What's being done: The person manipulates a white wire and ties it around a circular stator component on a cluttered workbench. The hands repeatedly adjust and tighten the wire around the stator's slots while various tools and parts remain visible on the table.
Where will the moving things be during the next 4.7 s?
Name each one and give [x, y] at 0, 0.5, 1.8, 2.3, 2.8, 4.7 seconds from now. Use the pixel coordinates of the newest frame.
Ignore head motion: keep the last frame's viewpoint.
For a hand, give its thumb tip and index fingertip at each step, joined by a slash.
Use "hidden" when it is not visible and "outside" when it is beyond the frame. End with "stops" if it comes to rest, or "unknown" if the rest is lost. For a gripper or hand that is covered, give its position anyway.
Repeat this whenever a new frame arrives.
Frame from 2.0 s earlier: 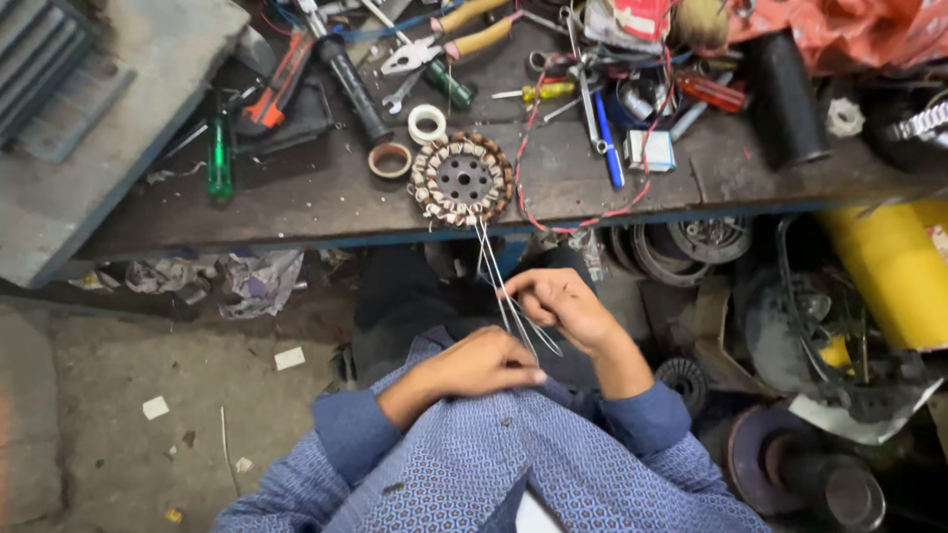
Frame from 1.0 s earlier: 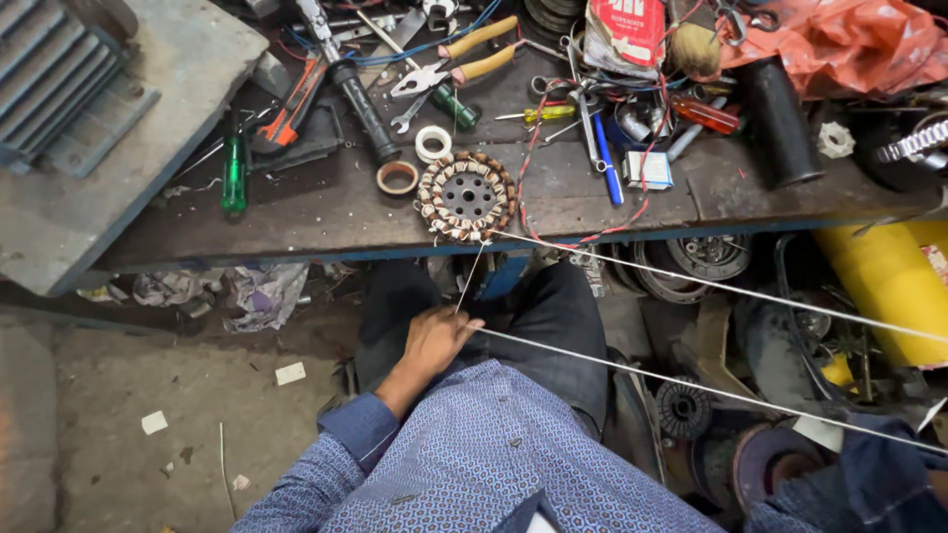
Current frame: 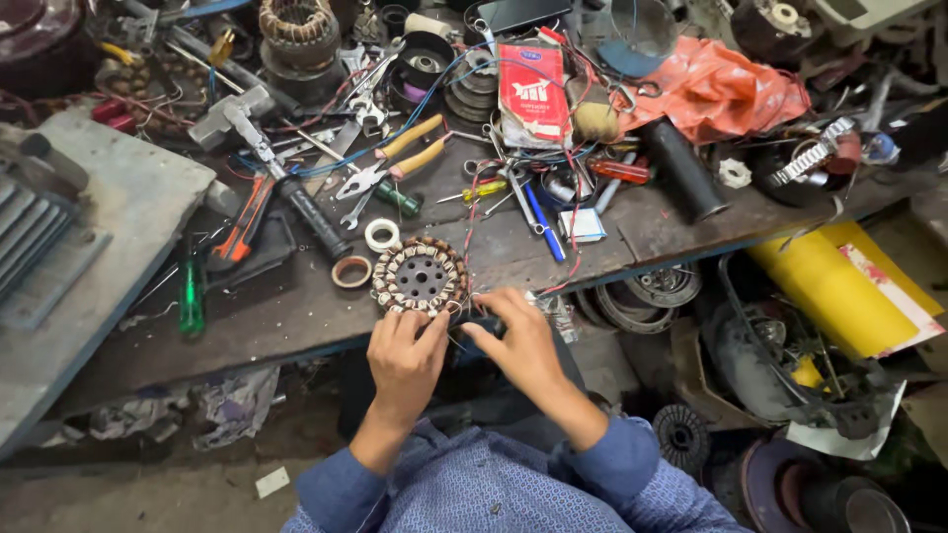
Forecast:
white wire: [461, 318] [448, 315] [492, 341] [446, 335] [435, 306] [452, 418]
circular stator with copper windings: [421, 278] [421, 278] [421, 278] [408, 264] [411, 256] [415, 273]
left hand: [445, 323]/[447, 305] [448, 338]/[449, 322] [410, 356]/[400, 348] [412, 314]/[405, 295] [414, 308]/[401, 289] unknown
right hand: [467, 328]/[478, 301] [472, 299]/[479, 274] [493, 389]/[491, 379] [472, 339]/[475, 325] [445, 299]/[453, 295] [533, 405]/[516, 363]

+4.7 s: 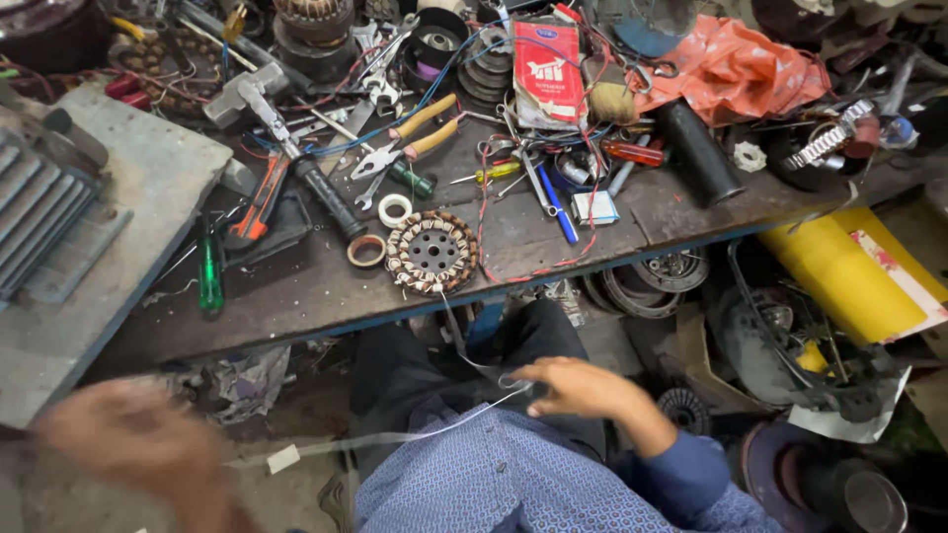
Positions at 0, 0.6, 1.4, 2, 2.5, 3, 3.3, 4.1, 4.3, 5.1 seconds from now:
white wire: [452, 423] [468, 403] [405, 400] [462, 409] [462, 411] [473, 414] [477, 408] [472, 403] [473, 396] [463, 394]
right hand: [531, 406]/[513, 365] [463, 383]/[456, 365] [484, 390]/[471, 381] [480, 390]/[479, 386] [473, 397]/[472, 390] [467, 366]/[467, 352] [479, 365]/[470, 363] [488, 374]/[487, 384] [499, 358]/[498, 366] [497, 347]/[495, 345]

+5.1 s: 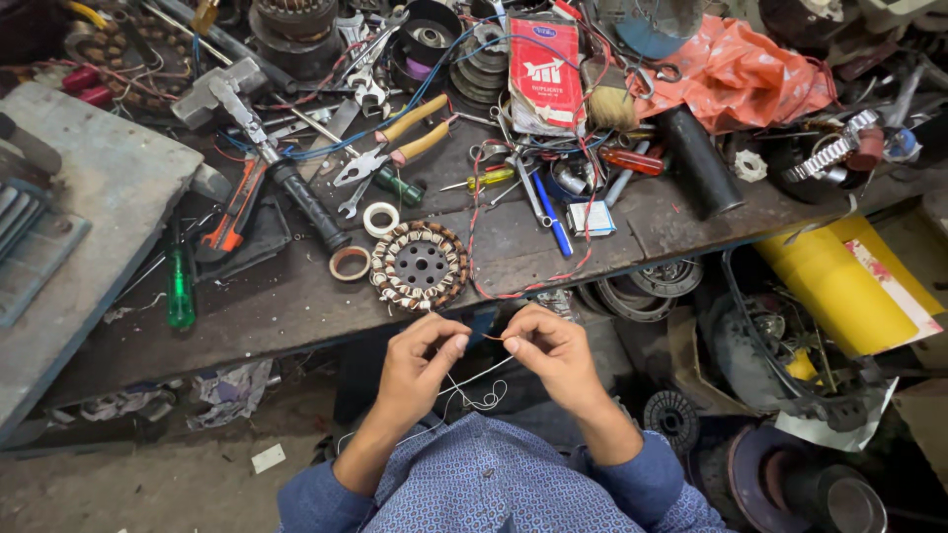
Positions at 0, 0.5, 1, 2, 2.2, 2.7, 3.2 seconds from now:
white wire: [471, 388] [456, 385] [442, 387] stops
left hand: [462, 339]/[463, 334] [440, 307]/[409, 281] [440, 309]/[415, 285] [435, 310]/[414, 283] [431, 310]/[413, 287] [421, 307]/[412, 293] [420, 308]/[411, 293]
right hand: [509, 341]/[507, 339] [531, 301]/[534, 302] [475, 267]/[472, 266] [447, 250]/[446, 250] [443, 250]/[444, 247] [414, 265]/[412, 264] [421, 265]/[422, 263]

